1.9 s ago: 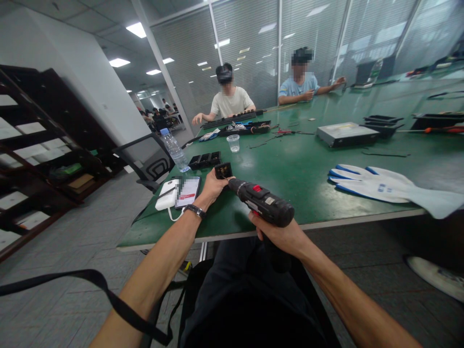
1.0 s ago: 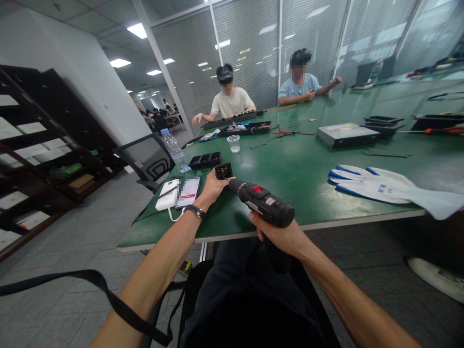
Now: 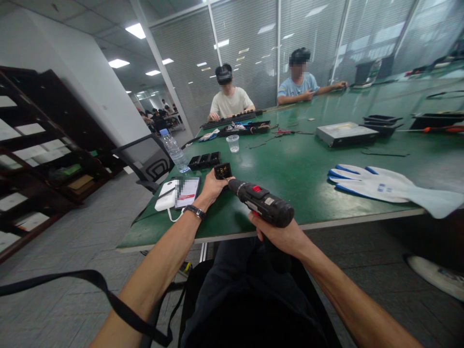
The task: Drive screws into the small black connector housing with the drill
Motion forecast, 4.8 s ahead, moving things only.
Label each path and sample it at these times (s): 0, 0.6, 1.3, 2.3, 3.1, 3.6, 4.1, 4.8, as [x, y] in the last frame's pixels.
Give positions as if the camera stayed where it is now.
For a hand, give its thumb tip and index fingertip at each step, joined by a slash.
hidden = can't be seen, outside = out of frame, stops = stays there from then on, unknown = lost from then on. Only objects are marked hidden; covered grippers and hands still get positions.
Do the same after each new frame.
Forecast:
black cordless drill: [267, 206] [267, 206] [267, 206] [266, 206] [265, 205] [270, 204] [283, 192] [285, 192]
small black connector housing: [223, 172] [222, 172] [223, 172] [222, 172] [223, 172] [220, 170] [213, 168] [216, 166]
left hand: [236, 179]/[228, 173] [236, 180]/[228, 173] [236, 180]/[228, 173] [237, 179]/[228, 173] [236, 179]/[228, 173] [232, 177]/[223, 170] [226, 170]/[218, 166] [225, 165]/[220, 166]
right hand: [250, 218]/[256, 227] [250, 218]/[256, 228] [250, 219]/[257, 228] [250, 218]/[255, 224] [251, 218]/[256, 225] [252, 214]/[254, 220] [264, 198]/[264, 207] [266, 197]/[266, 203]

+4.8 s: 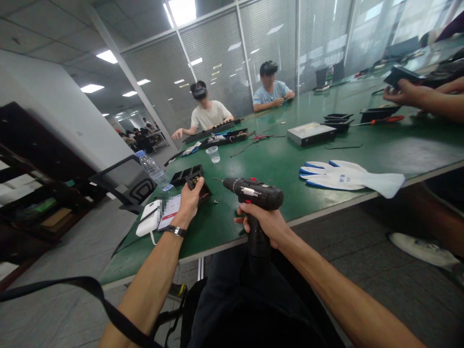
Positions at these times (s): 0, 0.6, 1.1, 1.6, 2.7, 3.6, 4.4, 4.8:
black cordless drill: [257, 197] [260, 196] [265, 195] [270, 193] [246, 209] stops
small black connector housing: [195, 181] [212, 184] [212, 182] [227, 170] [197, 183] [198, 182] [202, 185] [201, 185]
left hand: [203, 179]/[200, 180] [222, 183]/[216, 183] [222, 182]/[215, 181] [237, 167]/[233, 168] [209, 184]/[202, 182] [211, 184]/[203, 182] [215, 188]/[207, 184] [214, 188]/[207, 184]
right hand: [240, 205]/[242, 211] [243, 202]/[244, 211] [248, 197]/[246, 206] [253, 195]/[249, 203] [228, 221]/[232, 228] [227, 222]/[230, 230] [228, 223]/[238, 239] [228, 223]/[241, 243]

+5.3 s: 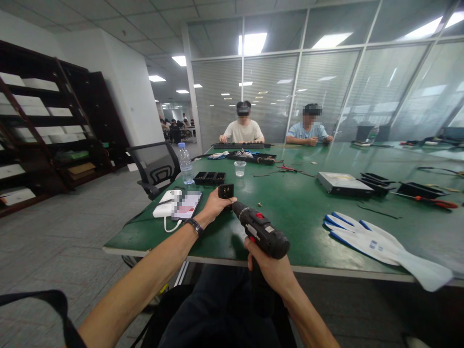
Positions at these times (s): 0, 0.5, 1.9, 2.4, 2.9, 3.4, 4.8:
right hand: [246, 240]/[252, 261] [246, 240]/[250, 258] [246, 240]/[247, 252] [246, 239]/[249, 250] [247, 240]/[249, 248] [247, 239]/[249, 249] [247, 240]/[251, 253]

